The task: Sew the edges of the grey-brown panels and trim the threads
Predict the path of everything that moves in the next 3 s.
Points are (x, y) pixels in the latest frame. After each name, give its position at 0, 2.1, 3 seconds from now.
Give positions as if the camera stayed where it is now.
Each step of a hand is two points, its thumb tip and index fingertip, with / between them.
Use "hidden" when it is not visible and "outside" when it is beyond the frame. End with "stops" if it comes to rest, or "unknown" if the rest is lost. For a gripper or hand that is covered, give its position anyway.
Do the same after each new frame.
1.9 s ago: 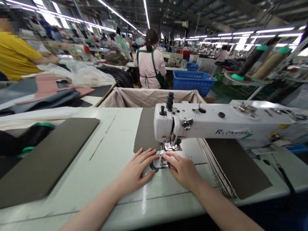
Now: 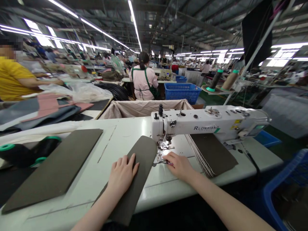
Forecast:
grey-brown panel: (131, 176) hidden outside
thread snips: (167, 162) (190, 193) (163, 193)
right hand: (170, 165)/(163, 160) (178, 188)/(177, 171) (152, 201)/(157, 210)

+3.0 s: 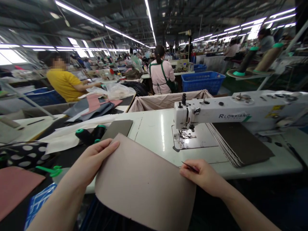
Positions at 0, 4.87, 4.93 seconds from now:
grey-brown panel: (147, 183) (126, 131) (126, 131)
grey-brown panel: (241, 140) (171, 159) (169, 163)
thread snips: (190, 167) (192, 155) (190, 153)
left hand: (118, 145)/(120, 147) (168, 164)/(171, 151) (168, 164)/(170, 151)
right hand: (181, 171)/(186, 179) (194, 160)/(189, 154) (192, 156)/(186, 149)

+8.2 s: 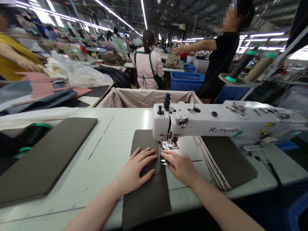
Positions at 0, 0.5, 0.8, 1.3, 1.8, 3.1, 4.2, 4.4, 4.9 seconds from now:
grey-brown panel: (147, 173) (147, 155) (147, 146) (145, 137) (145, 130) (145, 130) (120, 173) (123, 197) (146, 201)
thread snips: (166, 162) (165, 162) (165, 162) (166, 162) (166, 162) (166, 162) (196, 184) (222, 230) (209, 214)
left hand: (152, 170)/(159, 157) (152, 170)/(158, 156) (152, 170)/(158, 157) (152, 170)/(158, 157) (153, 168)/(158, 154) (153, 167)/(157, 153) (105, 192)/(116, 170) (95, 221)/(116, 197) (149, 207)/(151, 194)
right hand: (170, 164)/(162, 154) (170, 164)/(162, 154) (170, 164)/(162, 154) (170, 164)/(161, 154) (170, 164)/(162, 154) (170, 164)/(162, 155) (193, 187)/(187, 183) (214, 223)/(211, 230) (211, 224)/(211, 226)

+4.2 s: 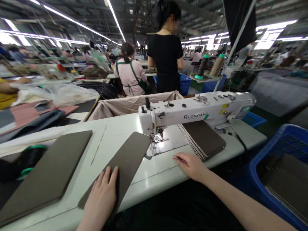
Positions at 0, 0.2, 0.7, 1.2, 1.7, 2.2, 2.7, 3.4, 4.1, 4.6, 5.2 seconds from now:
grey-brown panel: (120, 168) (127, 186) (146, 181) (150, 181) (152, 178) (154, 176) (154, 176) (154, 176) (153, 175) (153, 178) (150, 179)
thread snips: (180, 159) (200, 183) (194, 179) (191, 176) (189, 176) (191, 176) (191, 176) (191, 176) (190, 175) (195, 181) (191, 176)
left hand: (111, 185)/(117, 167) (107, 208)/(121, 186) (148, 184)/(148, 176) (184, 175)/(184, 178) (185, 174)/(184, 177) (181, 175)/(181, 171) (179, 172)/(178, 169) (181, 175)/(180, 171) (181, 174)/(180, 170) (179, 172)/(177, 168) (168, 199)/(174, 193)
right hand: (177, 161)/(174, 161) (194, 180)/(194, 187) (195, 184)/(196, 186) (195, 181)/(195, 183) (192, 179)/(193, 183) (194, 180)/(195, 183) (194, 180)/(194, 183) (194, 182)/(193, 183) (193, 179)/(193, 183) (190, 181)/(187, 169) (191, 180)/(193, 183)

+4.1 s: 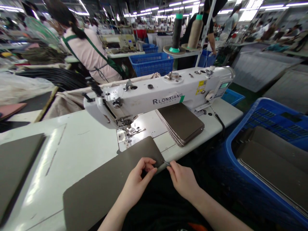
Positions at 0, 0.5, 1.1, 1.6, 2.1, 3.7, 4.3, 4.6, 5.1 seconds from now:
grey-brown panel: (114, 180) (114, 183) (113, 183) (119, 179) (94, 217) outside stops
grey-brown panel: (181, 121) (181, 121) (181, 121) (181, 121) (181, 121) (182, 123) (181, 123) (147, 170) (120, 183)
thread snips: (168, 164) (170, 172) (168, 165) (171, 167) (158, 157) (184, 149) (192, 146) (165, 147) (131, 147)
left hand: (154, 168)/(154, 163) (151, 166)/(151, 161) (139, 199)/(146, 190) (90, 228)/(93, 203) outside/(23, 230) (11, 227)/(8, 204) (130, 174)/(139, 165) (131, 162)/(129, 148) (109, 177)/(112, 161)
right hand: (170, 168)/(171, 172) (164, 173)/(162, 161) (168, 170)/(170, 173) (167, 170)/(167, 162) (150, 163)/(152, 162) (182, 147)/(178, 136) (193, 149)/(184, 142) unknown

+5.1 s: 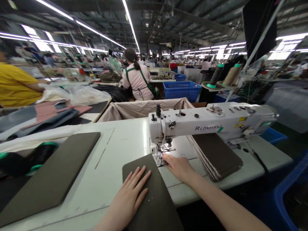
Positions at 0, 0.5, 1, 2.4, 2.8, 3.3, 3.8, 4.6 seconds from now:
grey-brown panel: (152, 199) (150, 186) (149, 184) (147, 180) (147, 173) (146, 160) (144, 148) (143, 136)
left hand: (144, 189)/(150, 172) (153, 179)/(158, 161) (152, 180)/(157, 161) (151, 175)/(157, 161) (150, 175)/(157, 161) (150, 174)/(157, 162) (150, 175)/(157, 162) (149, 173)/(156, 159)

